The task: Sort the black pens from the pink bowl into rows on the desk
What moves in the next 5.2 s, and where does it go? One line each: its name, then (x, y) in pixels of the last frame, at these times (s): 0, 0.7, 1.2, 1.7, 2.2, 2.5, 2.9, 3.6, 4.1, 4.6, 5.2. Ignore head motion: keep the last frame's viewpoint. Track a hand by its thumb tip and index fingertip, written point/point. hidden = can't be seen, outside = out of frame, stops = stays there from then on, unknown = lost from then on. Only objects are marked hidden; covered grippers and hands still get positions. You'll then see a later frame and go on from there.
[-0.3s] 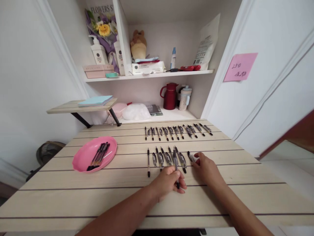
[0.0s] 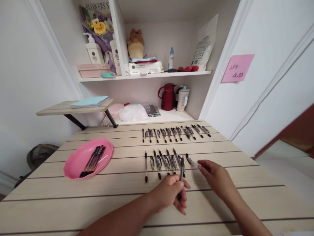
black pen: (182, 174) (185, 176) (185, 177) (186, 175) (184, 173) (184, 171) (183, 171) (181, 169) (182, 172) (178, 172) (98, 147)
clear and black pen cap: (189, 159) (189, 159) (189, 159) hidden hidden hidden hidden (193, 147) (187, 154) (183, 157) (101, 138)
left hand: (186, 184)/(188, 188) (185, 190)/(189, 194) (187, 189)/(190, 192) (188, 190)/(191, 192) (186, 187)/(188, 189) (185, 186)/(187, 189) (183, 186)/(186, 188) (181, 185)/(186, 187) (184, 185)/(187, 188) (182, 183)/(183, 186) (96, 157)/(96, 160)
right hand: (199, 166)/(197, 163) (190, 158)/(188, 158) (192, 162)/(190, 160) (194, 163)/(189, 162) (191, 161)/(186, 158) (191, 160)/(184, 157) (188, 160)/(185, 161) (191, 147)/(188, 145) (186, 156)/(184, 152) (180, 160)/(179, 158) (193, 164)/(194, 166)

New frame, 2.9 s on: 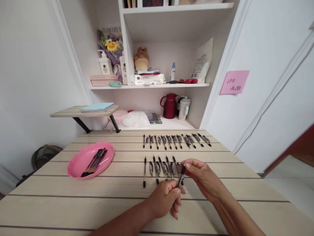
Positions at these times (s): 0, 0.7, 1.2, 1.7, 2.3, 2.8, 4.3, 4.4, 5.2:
black pen: (181, 178) (179, 177) (179, 179) (176, 178) (101, 149) (100, 153) hidden hidden hidden
black pen: (176, 166) (176, 166) (176, 166) (176, 166) (176, 166) (176, 166) (172, 183) (174, 185) (176, 186)
clear and black pen cap: hidden (191, 154) (184, 159) (180, 162) (105, 140) hidden hidden hidden hidden
left hand: (180, 193)/(183, 195) (178, 192)/(183, 195) (181, 192)/(184, 195) (179, 189)/(180, 193) (99, 158)/(98, 161) (102, 156)/(102, 156) (171, 194)/(175, 194) (172, 197)/(176, 199) (173, 198)/(178, 201)
right hand: (185, 166)/(182, 167) (189, 154)/(187, 153) (183, 161)/(182, 158) (178, 165)/(177, 163) (192, 173)/(193, 175) (190, 172)/(192, 176) (191, 178)/(189, 178) (190, 173)/(188, 172) (183, 171)/(182, 173)

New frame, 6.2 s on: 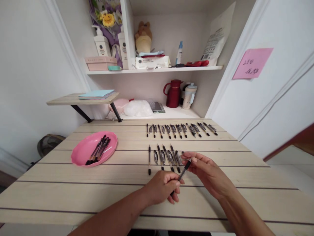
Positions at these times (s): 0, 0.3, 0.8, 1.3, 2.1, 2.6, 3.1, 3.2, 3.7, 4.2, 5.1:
black pen: (183, 174) (181, 170) (177, 164) (173, 157) (175, 158) (174, 158) (173, 159) (173, 157) (109, 137) (96, 146) hidden
clear and black pen cap: (185, 157) (185, 157) (185, 157) (185, 157) (186, 137) (179, 146) (177, 146) (177, 145) (110, 126) hidden hidden
left hand: (179, 185)/(185, 187) (178, 182)/(183, 184) (176, 174)/(179, 174) (171, 169)/(175, 170) (172, 171)/(176, 172) (173, 171)/(177, 172) (170, 169)/(173, 176) (170, 169)/(174, 172) (106, 143)/(109, 144) (95, 149)/(95, 149) (168, 165)/(172, 165)
right hand: (190, 159)/(186, 157) (190, 157)/(186, 155) (182, 151)/(183, 152) (182, 140)/(179, 142) (187, 135)/(188, 131) (179, 148)/(176, 143) (175, 148)/(174, 144) (177, 147)/(174, 142) (192, 150)/(193, 153) (191, 153)/(191, 156) (181, 158)/(182, 156)

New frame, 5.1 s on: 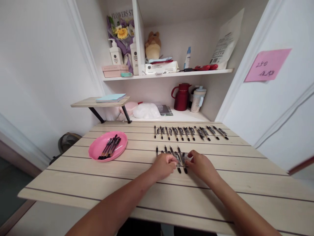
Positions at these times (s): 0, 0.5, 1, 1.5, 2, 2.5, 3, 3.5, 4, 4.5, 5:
black pen: (182, 160) (180, 157) (177, 154) (175, 151) (181, 155) (181, 154) (183, 154) (182, 155) (181, 154) stops
clear and black pen cap: (185, 158) (192, 158) (190, 157) (188, 155) stops
left hand: (175, 165)/(179, 165) (187, 162)/(186, 161) (187, 165)/(190, 159) (177, 158)/(179, 156) (179, 167)/(181, 166) (180, 166)/(181, 165) (179, 167)/(181, 162) (179, 167)/(182, 163) (178, 166)/(180, 161) (176, 166)/(180, 162) (173, 163)/(178, 166)
right hand: (188, 160)/(189, 158) (197, 162)/(195, 162) (207, 161)/(204, 165) (199, 147)/(199, 144) (191, 139)/(190, 137) (188, 141)/(188, 137) (190, 141)/(185, 140) (189, 144)/(188, 143) (188, 143)/(187, 144) (189, 143)/(187, 141) (189, 143)/(189, 143)

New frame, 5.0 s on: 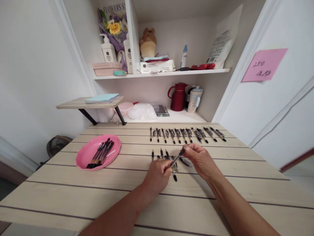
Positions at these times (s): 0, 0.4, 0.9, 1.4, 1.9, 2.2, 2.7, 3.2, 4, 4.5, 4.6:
black pen: (177, 159) (171, 152) (179, 157) (177, 159) (176, 159) (150, 139) (102, 145) (101, 148) hidden hidden hidden
black pen: (172, 168) (172, 168) (172, 168) (172, 168) (172, 168) (172, 168) (172, 168) (172, 168) (163, 155) (158, 156) (162, 157)
clear and black pen cap: (185, 162) (183, 158) (195, 141) (186, 148) (184, 150) (157, 130) hidden hidden hidden hidden hidden
left hand: (170, 171)/(175, 174) (168, 167)/(172, 163) (170, 173)/(176, 169) (172, 172)/(177, 166) (171, 171)/(176, 169) (145, 148)/(147, 143) (102, 153)/(101, 154) (100, 155)/(99, 155) (166, 158)/(168, 163) (160, 159)/(162, 161) (163, 162)/(166, 165)
right hand: (187, 148)/(186, 149) (185, 161)/(186, 161) (196, 143)/(195, 137) (185, 150)/(182, 147) (182, 152)/(181, 150) (180, 154)/(180, 156) (180, 164)/(180, 167) (182, 162)/(181, 165) (172, 176)/(174, 182) (180, 172)/(178, 164) (183, 169)/(180, 164)

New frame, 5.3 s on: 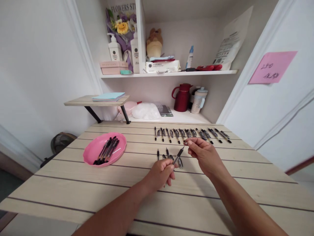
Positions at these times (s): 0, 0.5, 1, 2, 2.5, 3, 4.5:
black pen: (177, 157) (177, 158) (177, 156) (175, 156) (174, 156) (172, 151) (170, 152)
clear and black pen cap: (181, 162) (181, 162) (181, 162) (181, 162) (181, 162) (180, 156) (176, 142)
left hand: (174, 167)/(178, 168) (174, 167)/(178, 168) (173, 166)/(178, 166) (171, 164)/(176, 165) (171, 165)/(175, 165) (169, 162)/(173, 161) (167, 160)/(171, 164)
right hand: (188, 141)/(186, 142) (183, 146)/(184, 149) (182, 146)/(178, 145) (180, 147)/(179, 146) (178, 147)/(182, 149) (181, 160)/(180, 155) (173, 146)/(172, 144)

